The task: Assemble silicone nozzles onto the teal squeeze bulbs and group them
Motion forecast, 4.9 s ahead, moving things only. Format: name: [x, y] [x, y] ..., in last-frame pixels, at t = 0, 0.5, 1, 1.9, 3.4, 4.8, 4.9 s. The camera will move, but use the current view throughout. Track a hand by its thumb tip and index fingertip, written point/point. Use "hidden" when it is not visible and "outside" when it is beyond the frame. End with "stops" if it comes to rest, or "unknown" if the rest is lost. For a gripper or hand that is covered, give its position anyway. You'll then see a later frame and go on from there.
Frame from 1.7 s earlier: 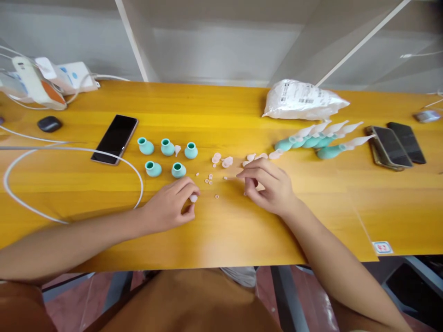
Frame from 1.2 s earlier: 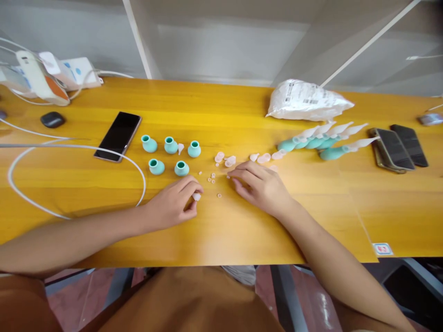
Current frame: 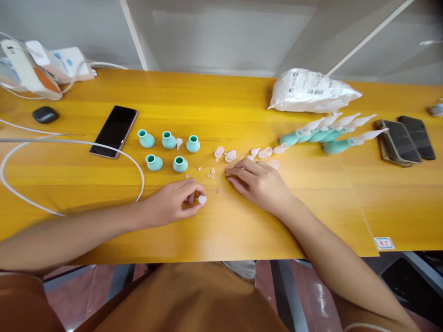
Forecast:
white silicone nozzle tip: [202, 199] [202, 199] [203, 198] [200, 198] [203, 215] [205, 205] [205, 205]
small translucent ring: [218, 190] [218, 190] [218, 191] [219, 191] [220, 192] [208, 205] [208, 205]
left hand: [201, 203]/[202, 200] [201, 204]/[202, 201] [203, 205]/[203, 200] [201, 207]/[200, 197] [199, 220]/[199, 214] [206, 212]/[202, 203] [205, 213]/[202, 202]
right hand: [231, 177]/[227, 173] [232, 176]/[226, 174] [225, 194]/[220, 195] [224, 189]/[220, 186] [222, 195]/[220, 192] [211, 211]/[209, 208] [211, 212]/[209, 207]

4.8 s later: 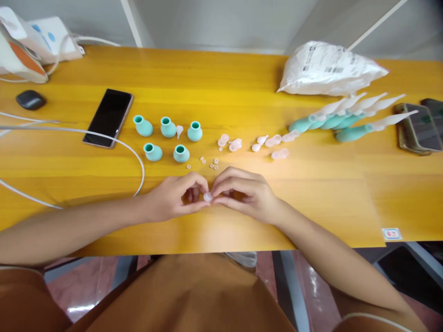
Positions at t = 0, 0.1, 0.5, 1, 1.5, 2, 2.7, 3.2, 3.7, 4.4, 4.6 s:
left hand: [209, 205]/[204, 195] [208, 205]/[204, 193] [206, 202]/[206, 192] [207, 202]/[206, 194] [206, 204]/[205, 193] [206, 208]/[207, 202] [205, 207]/[207, 206] [207, 203]/[207, 198] [209, 200]/[210, 199] [206, 195]/[211, 192] [206, 196]/[210, 191]
right hand: [214, 203]/[212, 200] [214, 204]/[212, 200] [217, 201]/[215, 191] [216, 204]/[212, 197] [218, 201]/[214, 195] [250, 171]/[242, 173] [342, 123]/[319, 132] [284, 137]/[280, 128] [270, 144]/[266, 141] [267, 147]/[266, 143] [267, 148]/[266, 143]

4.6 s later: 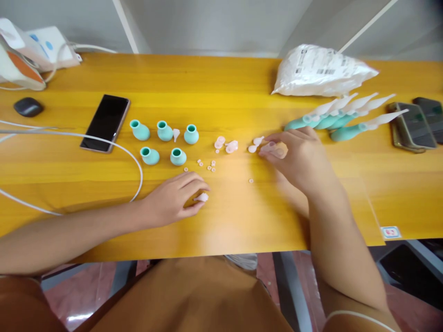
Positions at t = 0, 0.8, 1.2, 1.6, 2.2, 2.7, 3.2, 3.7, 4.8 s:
translucent pink nozzle connector: [269, 146] [274, 141] [216, 200] [205, 207] [199, 193] [200, 191] [200, 192] [202, 190] [202, 195]
small translucent ring: hidden hidden hidden hidden hidden hidden [215, 166] [220, 166] [212, 189]
left hand: [203, 198]/[208, 194] [201, 203]/[208, 192] [207, 217]/[216, 199] [208, 218]/[215, 203] [206, 205]/[209, 186] [207, 205]/[213, 183] [207, 205]/[213, 183] [204, 200]/[213, 181] [206, 206]/[215, 183]
right hand: [263, 149]/[262, 144] [266, 142]/[269, 141] [214, 212]/[216, 195] [209, 206]/[212, 197] [219, 173]/[211, 169] [218, 170]/[214, 168] [217, 169]/[218, 166] [225, 167]/[221, 168] [215, 193]/[216, 189]

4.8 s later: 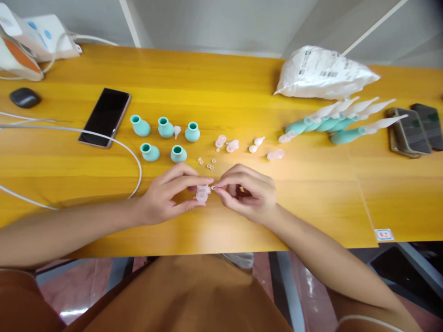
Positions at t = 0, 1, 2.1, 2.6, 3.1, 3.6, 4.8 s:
white silicone nozzle tip: hidden hidden hidden hidden hidden [221, 176] [213, 182]
translucent pink nozzle connector: [202, 193] [202, 194] [200, 193] [200, 192] [198, 189] [194, 189] [197, 184]
left hand: [205, 205]/[216, 182] [207, 206]/[218, 183] [206, 206]/[207, 185] [206, 204]/[208, 183] [197, 198]/[211, 180] [197, 191]/[211, 188] [198, 182]/[193, 183]
right hand: [215, 192]/[216, 188] [212, 197]/[210, 190] [213, 199]/[204, 185] [215, 199]/[206, 185] [204, 204]/[204, 198] [220, 178]/[217, 176] [221, 183]/[226, 191]

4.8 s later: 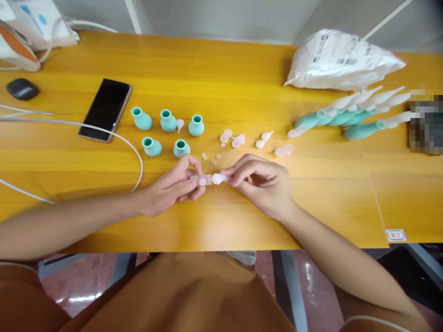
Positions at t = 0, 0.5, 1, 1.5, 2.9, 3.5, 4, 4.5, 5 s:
left hand: [202, 178]/[197, 179] [205, 182]/[200, 181] [204, 188]/[204, 184] [203, 190]/[206, 184] [198, 192]/[204, 184] [198, 194]/[206, 187] stops
right hand: [226, 179]/[232, 189] [233, 177]/[235, 196] [236, 178]/[235, 196] [235, 177]/[234, 193] [226, 182]/[235, 195] [226, 185]/[234, 197] [228, 186]/[234, 199] [228, 186]/[234, 199] [221, 190]/[236, 182]

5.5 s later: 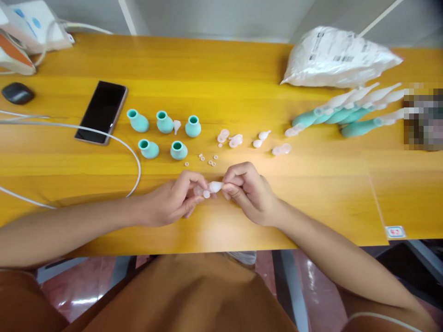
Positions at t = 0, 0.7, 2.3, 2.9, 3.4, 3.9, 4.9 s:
white silicone nozzle tip: [215, 186] [210, 190] [192, 192] [192, 176] [189, 169] [190, 176] [194, 195]
translucent pink nozzle connector: [202, 192] [195, 188] [198, 192] [199, 172] [195, 166] [206, 220] [203, 195]
teal squeeze bulb: [179, 150] [179, 150] [179, 150] [179, 150] [181, 153] [198, 192] [221, 189]
left hand: [201, 198]/[203, 191] [200, 199]/[198, 183] [195, 190]/[199, 187] [195, 174]/[194, 175] [193, 169]/[194, 168] [206, 218]/[214, 214] [202, 201]/[216, 190]
right hand: [224, 189]/[226, 185] [219, 195]/[208, 177] [285, 153]/[271, 160] [276, 161]/[262, 170] [271, 164]/[258, 175] [218, 199]/[205, 170] [216, 200]/[214, 184]

